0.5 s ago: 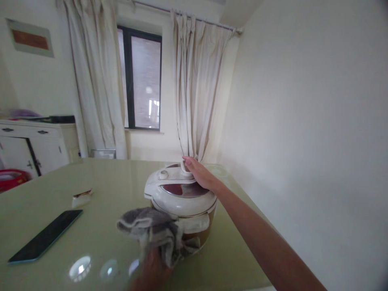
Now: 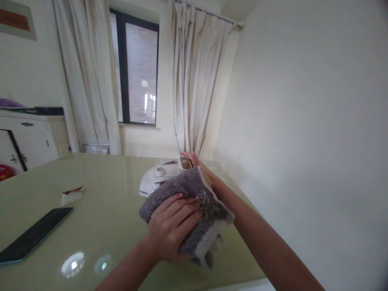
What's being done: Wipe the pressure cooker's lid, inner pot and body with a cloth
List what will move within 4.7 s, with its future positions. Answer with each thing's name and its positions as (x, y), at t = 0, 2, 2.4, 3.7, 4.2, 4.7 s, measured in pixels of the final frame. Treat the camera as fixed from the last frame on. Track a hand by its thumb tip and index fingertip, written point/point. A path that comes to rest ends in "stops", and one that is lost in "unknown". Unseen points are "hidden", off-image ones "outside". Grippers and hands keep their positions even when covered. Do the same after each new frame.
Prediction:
grey patterned cloth: (189, 212) hidden (181, 219) (136, 191) (141, 217) (178, 243)
white and brown pressure cooker: (175, 198) (178, 204) (176, 197) (177, 208) stops
right hand: (192, 152)/(178, 153) (190, 154)/(179, 154) (192, 151)/(179, 153) (186, 155)/(178, 156) (183, 157)/(176, 155) (180, 160)/(175, 156)

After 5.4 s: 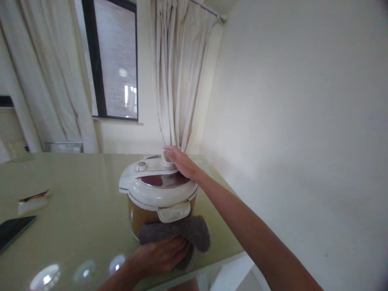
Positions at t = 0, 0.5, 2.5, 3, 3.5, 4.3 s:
grey patterned cloth: (179, 236) (138, 193) (167, 163) (171, 155) (172, 167) (174, 168)
white and brown pressure cooker: (161, 200) (170, 200) hidden (163, 200) stops
left hand: (180, 251)/(184, 246) (143, 218)/(149, 201) (183, 159)/(175, 154) (184, 150)/(174, 153) (183, 166)/(180, 156) (178, 169)/(184, 158)

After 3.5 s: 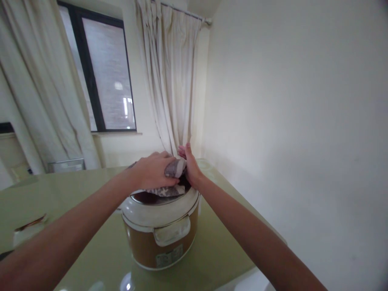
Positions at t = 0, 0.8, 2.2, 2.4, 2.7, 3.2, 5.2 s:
grey patterned cloth: (169, 178) (170, 179) hidden hidden hidden (154, 236) (113, 197)
right hand: (187, 143)/(176, 144) (190, 141)/(176, 147) (167, 151)/(162, 155) (166, 151)/(162, 155) (160, 155)/(159, 161) (153, 161)/(156, 164) (155, 175)/(155, 163)

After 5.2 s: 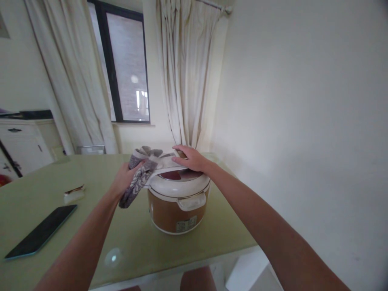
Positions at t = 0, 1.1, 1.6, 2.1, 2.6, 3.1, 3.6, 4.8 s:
grey patterned cloth: (140, 172) (155, 200) (172, 190) (163, 185) (163, 185) (157, 172) (160, 164) (161, 161)
white and brown pressure cooker: (178, 192) (190, 191) (193, 189) (192, 190) (190, 191) stops
left hand: (150, 162)/(148, 169) (161, 196)/(162, 188) (172, 198)/(168, 184) (164, 179)/(158, 168) (166, 181)/(167, 162) (166, 156)/(166, 157) (171, 155)/(170, 153) (171, 157)/(166, 158)
right hand: (173, 158)/(173, 149) (184, 153)/(190, 153) (184, 153)/(185, 152) (183, 155)/(185, 152) (181, 155)/(185, 151) (179, 154)/(187, 153) (180, 153)/(187, 152) (182, 153)/(186, 147)

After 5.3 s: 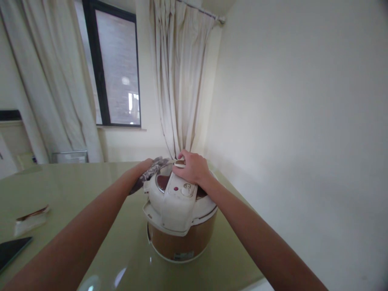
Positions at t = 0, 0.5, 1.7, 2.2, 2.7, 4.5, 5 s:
grey patterned cloth: (150, 171) (130, 197) (141, 200) (148, 194) (155, 188) (147, 183) hidden
white and brown pressure cooker: (181, 212) (181, 212) (181, 211) (182, 211) (180, 214) (174, 218) (175, 221)
left hand: (164, 166)/(160, 164) (152, 179)/(152, 173) (153, 173)/(147, 175) unknown
right hand: (173, 166)/(179, 158) (173, 166)/(179, 158) (173, 166)/(180, 158) (172, 166)/(179, 159) (172, 165)/(180, 153) (175, 155)/(171, 158) (165, 167)/(172, 170)

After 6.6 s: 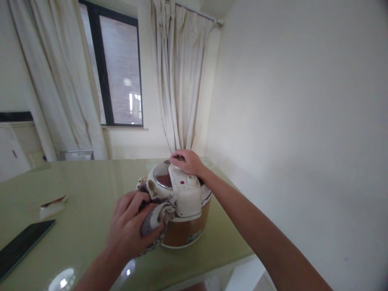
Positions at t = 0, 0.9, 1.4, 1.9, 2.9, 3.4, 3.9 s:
grey patterned cloth: (156, 214) (160, 219) (144, 227) (191, 242) (159, 233) (145, 229) (157, 180)
left hand: (162, 214)/(161, 207) (166, 220)/(167, 211) (151, 206)/(154, 199) (199, 244)/(196, 235) unknown
right hand: (170, 159)/(170, 161) (168, 159)/(172, 161) (168, 158)/(172, 161) (169, 157)/(172, 161) (169, 158)/(172, 161) (169, 158)/(172, 161) (178, 146)/(175, 150)

